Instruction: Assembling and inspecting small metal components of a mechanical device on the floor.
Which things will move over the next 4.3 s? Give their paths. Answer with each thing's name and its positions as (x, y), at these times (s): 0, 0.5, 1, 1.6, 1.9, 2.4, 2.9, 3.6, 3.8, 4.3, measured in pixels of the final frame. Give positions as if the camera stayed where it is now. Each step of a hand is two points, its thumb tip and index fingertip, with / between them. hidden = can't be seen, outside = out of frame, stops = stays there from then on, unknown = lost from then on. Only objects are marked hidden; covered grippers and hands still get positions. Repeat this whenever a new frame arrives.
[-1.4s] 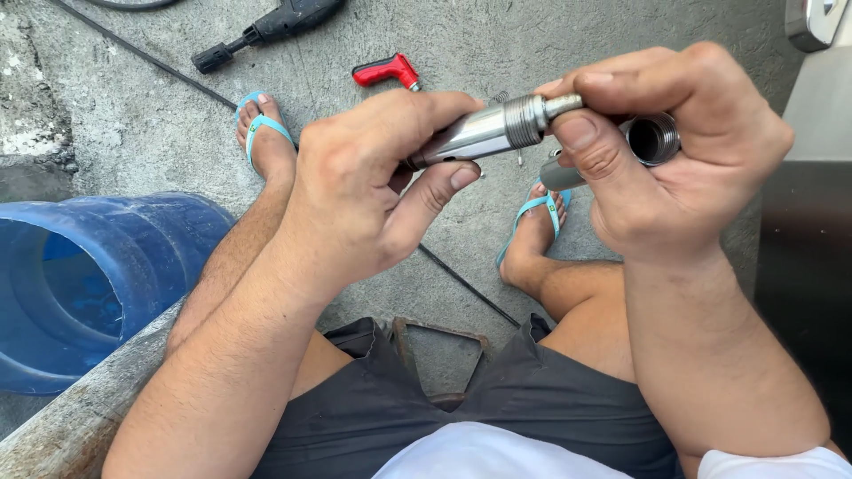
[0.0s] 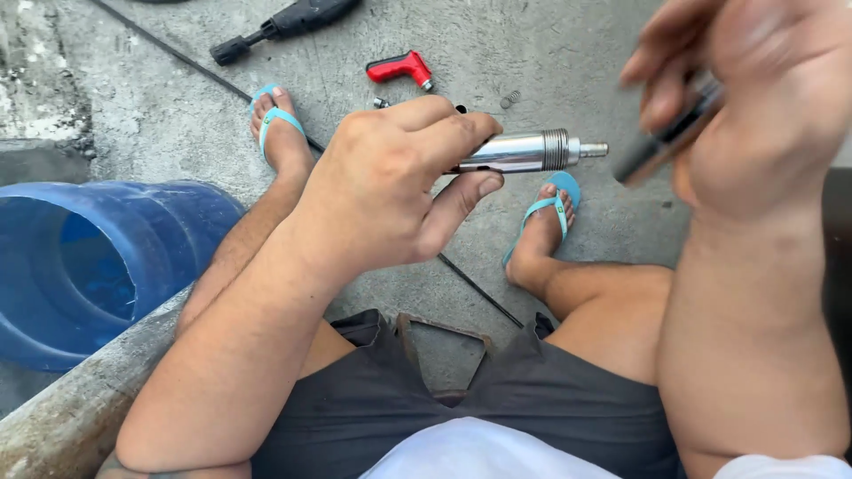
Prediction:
chrome cylinder assembly with threaded end: (522, 152) (555, 102) (545, 131) (515, 170) (509, 170) (489, 137) (461, 86) (436, 70) (428, 79) (476, 116)
hollow metal sleeve tube: (668, 133) (621, 154) (656, 142) (629, 190) (623, 182) (593, 144) (527, 193) (493, 189) (509, 177) (617, 175)
left hand: (491, 184)/(493, 138) (461, 166)/(457, 120) (466, 152)/(466, 131) (476, 190)/(493, 161) (472, 183)/(477, 174) (478, 166)/(478, 117) (438, 121)/(420, 76) (430, 100)/(448, 54) (425, 118)/(443, 48) (471, 152)/(481, 60)
right hand: (751, 35)/(633, 74) (605, 108)/(607, 82) (559, 164)/(600, 100) (543, 221)/(595, 155) (536, 201)/(587, 145) (521, 177)/(552, 124) (487, 141)/(492, 130) (439, 144)/(437, 138) (458, 148)/(454, 142) (533, 144)/(579, 103)

